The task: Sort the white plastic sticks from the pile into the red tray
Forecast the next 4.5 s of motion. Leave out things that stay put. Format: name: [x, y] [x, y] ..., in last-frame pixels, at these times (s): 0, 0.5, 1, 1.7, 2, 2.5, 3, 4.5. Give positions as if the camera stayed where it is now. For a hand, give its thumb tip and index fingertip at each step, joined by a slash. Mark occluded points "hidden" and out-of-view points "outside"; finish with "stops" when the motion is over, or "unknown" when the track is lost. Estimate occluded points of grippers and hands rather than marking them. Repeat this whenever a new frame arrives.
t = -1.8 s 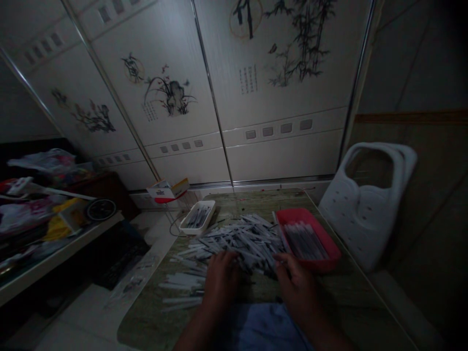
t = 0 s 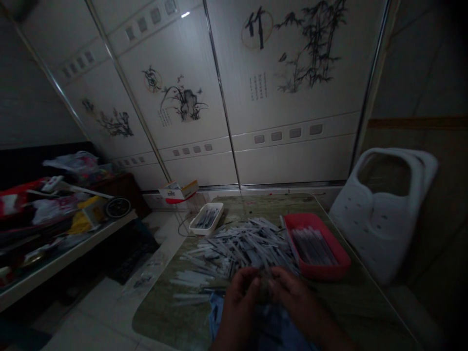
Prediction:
white plastic stick: [262, 276] [280, 277] [285, 277] [265, 279] [258, 279] [255, 277] [261, 276] [258, 272]
left hand: [258, 278]/[257, 274] [235, 284]/[240, 285] [244, 282]/[246, 284] [239, 258]/[238, 251] [238, 257]/[236, 256] [243, 261]/[241, 261] [248, 263]/[247, 257] [245, 273]/[242, 268]
right hand: [270, 280]/[262, 277] [276, 271]/[272, 273] [280, 266]/[277, 272] [269, 283]/[268, 294] [267, 291]/[263, 300] [266, 294]/[264, 303] [268, 288]/[263, 292] [271, 282]/[262, 272]

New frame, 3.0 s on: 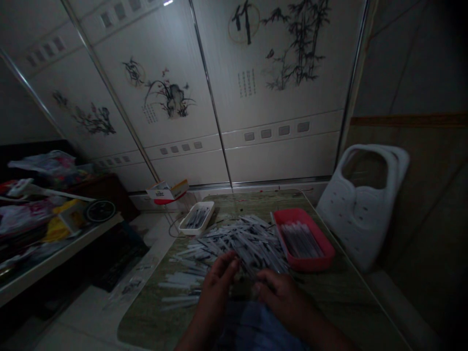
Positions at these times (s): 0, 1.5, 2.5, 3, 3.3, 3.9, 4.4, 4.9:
left hand: [237, 262]/[237, 256] [234, 272]/[232, 267] [233, 272]/[232, 264] [234, 273]/[234, 268] [236, 272]/[236, 269] [238, 273]/[238, 270] stops
right hand: [258, 286]/[253, 290] [261, 280]/[252, 270] [259, 282]/[250, 273] [258, 287]/[247, 278] [258, 287]/[248, 278] [259, 287]/[248, 279] [258, 286]/[250, 279] [259, 286]/[258, 299]

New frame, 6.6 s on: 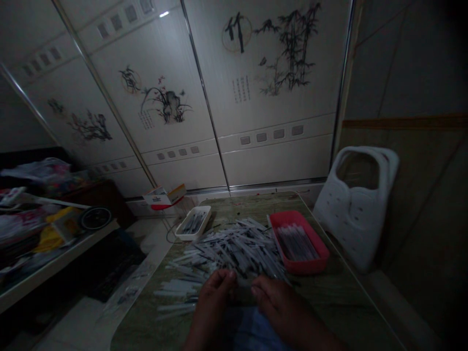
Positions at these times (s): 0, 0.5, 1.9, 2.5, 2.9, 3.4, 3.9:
white plastic stick: [245, 283] [244, 280] [259, 290] [262, 298] [261, 294] [263, 300] [264, 294]
left hand: [233, 272]/[235, 281] [230, 269]/[236, 275] [258, 299]/[263, 310] [258, 305]/[261, 315] [258, 305]/[260, 313] [261, 307]/[260, 325] [260, 303]/[261, 310]
right hand: [255, 290]/[255, 301] [255, 290]/[254, 300] [263, 281]/[261, 287] [264, 286]/[270, 299] [262, 283]/[271, 300] [266, 287]/[275, 305] [266, 280]/[274, 298]

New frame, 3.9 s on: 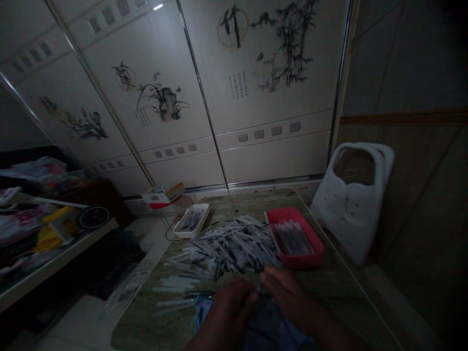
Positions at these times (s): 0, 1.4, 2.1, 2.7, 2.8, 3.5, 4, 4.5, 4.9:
white plastic stick: [260, 289] [263, 270] [269, 248] [266, 250] [267, 253] [259, 257] [255, 260] [252, 265] [250, 267]
left hand: [256, 296]/[257, 304] [257, 280]/[259, 271] [265, 300]/[272, 301] [255, 288]/[259, 290] [249, 288]/[254, 286] [233, 273]/[232, 264] [229, 260]/[227, 266] stops
right hand: [262, 275]/[270, 292] [271, 263]/[275, 278] [293, 252]/[289, 259] [290, 254]/[286, 261] [288, 255]/[285, 262] [279, 258]/[278, 267] [281, 260]/[278, 270] [277, 263]/[275, 272] [271, 267]/[269, 275]

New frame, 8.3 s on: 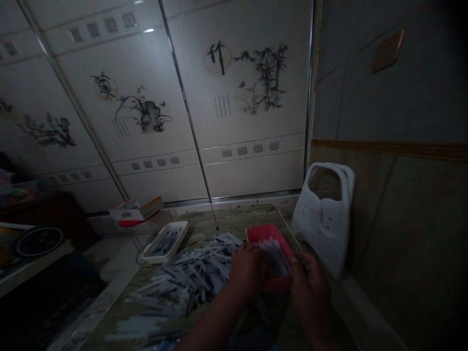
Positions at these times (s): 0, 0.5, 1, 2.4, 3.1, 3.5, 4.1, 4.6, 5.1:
left hand: [263, 261]/[266, 256] [273, 282]/[268, 264] [290, 276]/[280, 270] [259, 264]/[255, 253] [231, 335]/[234, 318] outside/[170, 344] [193, 336]/[197, 334] [196, 314]/[202, 314] [178, 281]/[178, 289]
right hand: [295, 257]/[293, 255] [293, 255]/[293, 253] [293, 256]/[293, 254] [297, 256]/[297, 253] [255, 284]/[254, 277] [231, 295]/[232, 290] [227, 301]/[226, 302] [224, 303]/[222, 304] [207, 327]/[200, 319]

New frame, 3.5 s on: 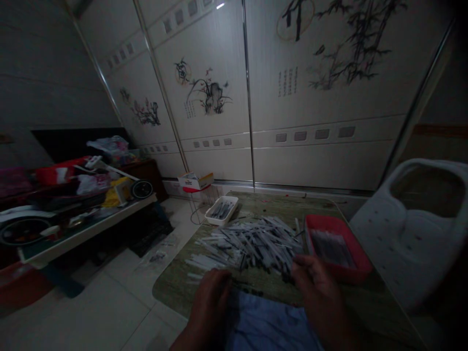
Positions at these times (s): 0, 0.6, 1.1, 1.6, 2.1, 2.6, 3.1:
thin dark pen refill: hidden hidden hidden hidden [274, 249] [282, 246] [273, 265]
left hand: [230, 282]/[234, 280] [250, 283]/[252, 283] [254, 269]/[258, 271] [245, 238]/[242, 245] [247, 240]/[247, 237] [256, 239]/[255, 242] [243, 231]/[237, 227]
right hand: [295, 265]/[293, 262] [287, 269]/[283, 270] [284, 269]/[280, 270] [269, 280]/[260, 273] [285, 269]/[279, 262] [292, 267]/[284, 261] [287, 274]/[281, 272]

